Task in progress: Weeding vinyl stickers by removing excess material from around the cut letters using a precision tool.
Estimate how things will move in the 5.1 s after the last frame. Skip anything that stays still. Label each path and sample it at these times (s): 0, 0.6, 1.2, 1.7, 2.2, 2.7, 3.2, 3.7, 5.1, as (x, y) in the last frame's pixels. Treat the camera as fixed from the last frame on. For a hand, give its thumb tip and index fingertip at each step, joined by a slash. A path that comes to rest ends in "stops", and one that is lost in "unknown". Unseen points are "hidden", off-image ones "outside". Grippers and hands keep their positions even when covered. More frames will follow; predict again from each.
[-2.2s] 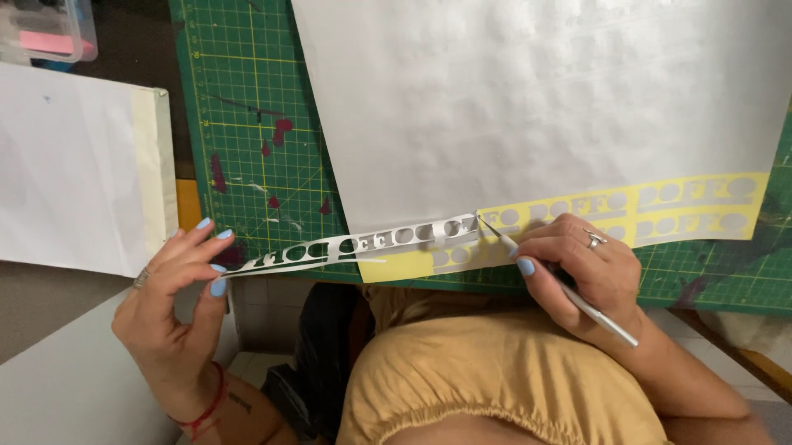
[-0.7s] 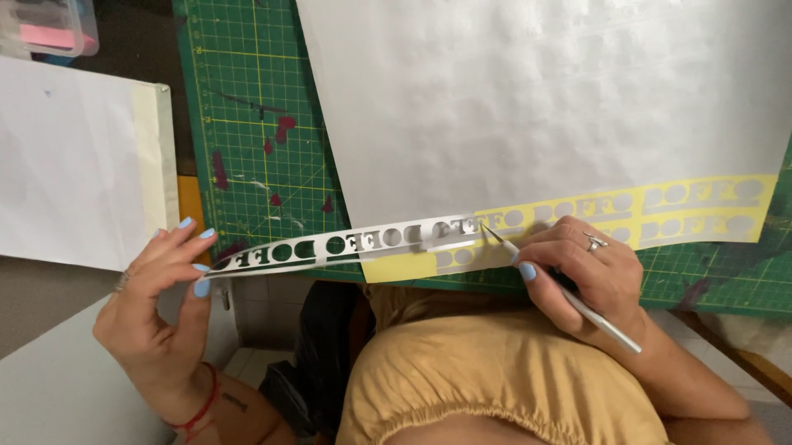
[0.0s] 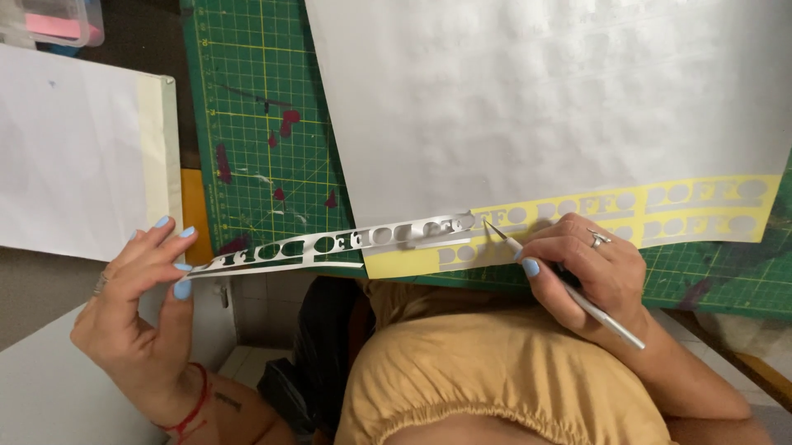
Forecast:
silver craft knife: (566, 286) (561, 290) (552, 286) (551, 284) (551, 286) (560, 286) (548, 289) (531, 285) (527, 284)
long vinyl offcut with letter holes: (337, 244) (331, 245) (328, 245) (323, 246) (307, 248) (304, 250) (307, 250) (302, 252) (259, 252)
left hand: (169, 268)/(179, 271) (176, 275)/(178, 273) (168, 275)/(172, 274) (159, 278)/(163, 276) (125, 282)/(138, 281) (124, 285)/(138, 283) (135, 285)/(147, 283) (125, 288)/(140, 287) (74, 293)/(69, 291)
right hand: (531, 255)/(525, 260) (524, 266)/(519, 266) (514, 267)/(513, 260) (514, 265)/(512, 260) (516, 263)/(514, 261) (522, 263)/(519, 263) (511, 269)/(506, 269) (491, 269)/(492, 264) (492, 268)/(489, 261)

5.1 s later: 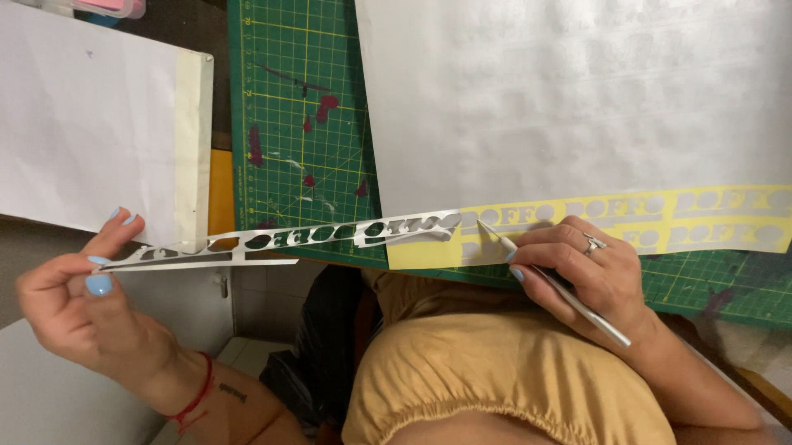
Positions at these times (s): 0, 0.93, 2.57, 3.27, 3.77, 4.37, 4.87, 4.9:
silver craft knife: (554, 283) (556, 282) (600, 293) hidden hidden outside outside outside
long vinyl offcut with letter holes: (285, 237) (345, 217) hidden outside outside outside outside outside
left hand: (99, 268)/(90, 266) (15, 274)/(21, 266) unknown
right hand: (518, 266)/(515, 258) (520, 264)/(516, 257) (554, 276)/(542, 248) outside unknown

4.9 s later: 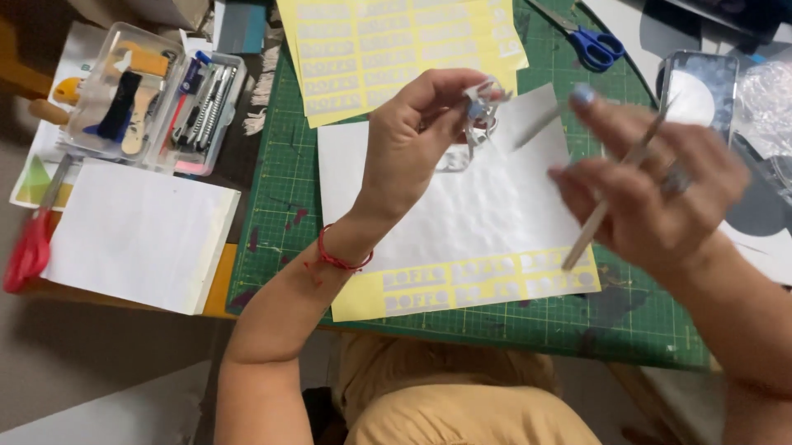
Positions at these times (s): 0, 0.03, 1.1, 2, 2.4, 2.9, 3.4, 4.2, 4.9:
silver craft knife: (619, 185) (624, 173) (475, 143) (473, 233) (532, 252) (494, 205) (492, 192) (541, 259) (584, 319)
long vinyl offcut with letter holes: (475, 121) (476, 123) (436, 146) (433, 163) (445, 176) (442, 172) (442, 228) (343, 241) (357, 300)
left hand: (477, 109)/(485, 79) (483, 114)/(491, 77) (498, 200)/(516, 196) (437, 144)/(482, 145) (491, 187)/(492, 169) (459, 154)/(472, 147) (479, 205)/(487, 198) (441, 275)/(478, 273) (425, 306)/(434, 258)
right hand: (555, 171)/(577, 157) (556, 159)/(581, 144) (443, 101)/(452, 123) (454, 195)/(415, 188) (457, 207)/(449, 188) (442, 172)/(447, 163) (455, 229)/(448, 138) unknown

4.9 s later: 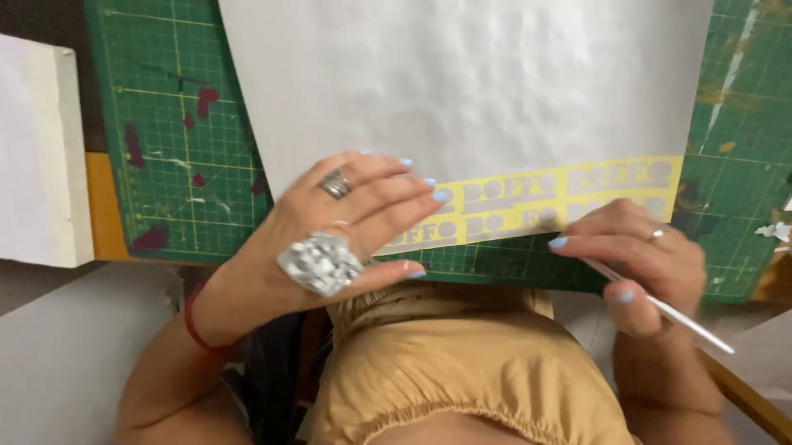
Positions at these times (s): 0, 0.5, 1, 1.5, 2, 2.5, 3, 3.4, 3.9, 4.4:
silver craft knife: (650, 300) (607, 267) (597, 265) stops
long vinyl offcut with letter holes: (322, 262) (413, 253) (417, 252) (417, 250) (444, 239) (440, 234) (443, 230) (439, 226) stops
left hand: (421, 265)/(437, 198) (467, 262)/(490, 208) (472, 253)/(490, 208) (472, 249)/(490, 206) (489, 215)/(519, 198) (494, 204)/(497, 205) (493, 207)/(506, 201) (494, 207)/(499, 203) stops
right hand: (607, 284)/(565, 247) (574, 240)/(560, 245) (565, 244)/(554, 248) stops

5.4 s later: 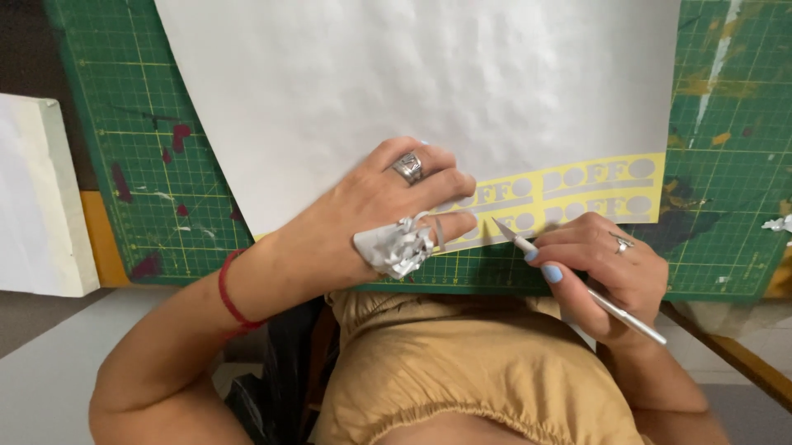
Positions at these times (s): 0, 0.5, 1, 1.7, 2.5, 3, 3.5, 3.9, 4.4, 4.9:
silver craft knife: (579, 282) (570, 276) (607, 277) (540, 363) (500, 358) (526, 355) (623, 357) (664, 307) (650, 267) (659, 297)
silver vinyl sheet with yellow backing: (433, 99) (431, 104) (423, 120) (423, 120) (423, 120) (423, 120) (423, 120) (415, 102) (382, 95) (381, 94)
long vinyl offcut with letter holes: (400, 246) (330, 261) (153, 355) (332, 383) (454, 375) (440, 414) (304, 372) (281, 263) (252, 264) (516, 187)
thin vinyl sliver: (480, 213) (426, 226) (343, 267) (482, 361) (478, 382) (475, 394) hidden hidden hidden hidden
left hand: (457, 225)/(467, 223) (410, 238)/(410, 226) (307, 336)/(309, 291) (425, 403)/(454, 358) (481, 359)/(471, 352) (490, 391)/(484, 381) (405, 319)/(406, 301) (362, 248)/(326, 159) (330, 228)/(323, 165) (553, 209)/(605, 158)
right hand: (549, 259)/(534, 263) (540, 254)/(526, 256) (625, 331)/(571, 264) (517, 386)/(510, 380) (456, 395)/(479, 373) (485, 422)/(493, 347) (664, 438)/(598, 337) (688, 366)/(650, 275) (626, 260)/(628, 214) (642, 278)/(627, 257)

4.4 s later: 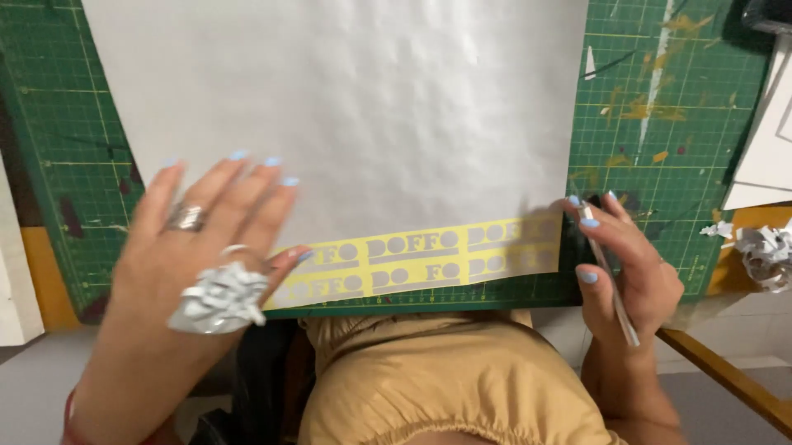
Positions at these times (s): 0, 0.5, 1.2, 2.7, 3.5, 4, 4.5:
silver craft knife: (609, 274) (618, 301) (619, 285) stops
silver vinyl sheet with yellow backing: (353, 124) (350, 121) (366, 104) (379, 105) (377, 111) (394, 102) (395, 102)
long vinyl offcut with letter holes: (223, 297) (484, 205) (475, 213) (476, 215) (483, 227) (469, 216) (460, 211)
left hand: (304, 253)/(294, 190) (519, 224)/(562, 175) (516, 222)/(553, 185) (522, 217)/(555, 192) (523, 225)/(572, 199) (525, 207)/(559, 194) (518, 215)/(552, 195)
right hand: (587, 269)/(586, 226) (602, 285)/(588, 265) (611, 266)/(590, 260) (610, 266)/(587, 257) (595, 271)/(585, 258) (604, 268)/(588, 257) (593, 272)/(589, 255)

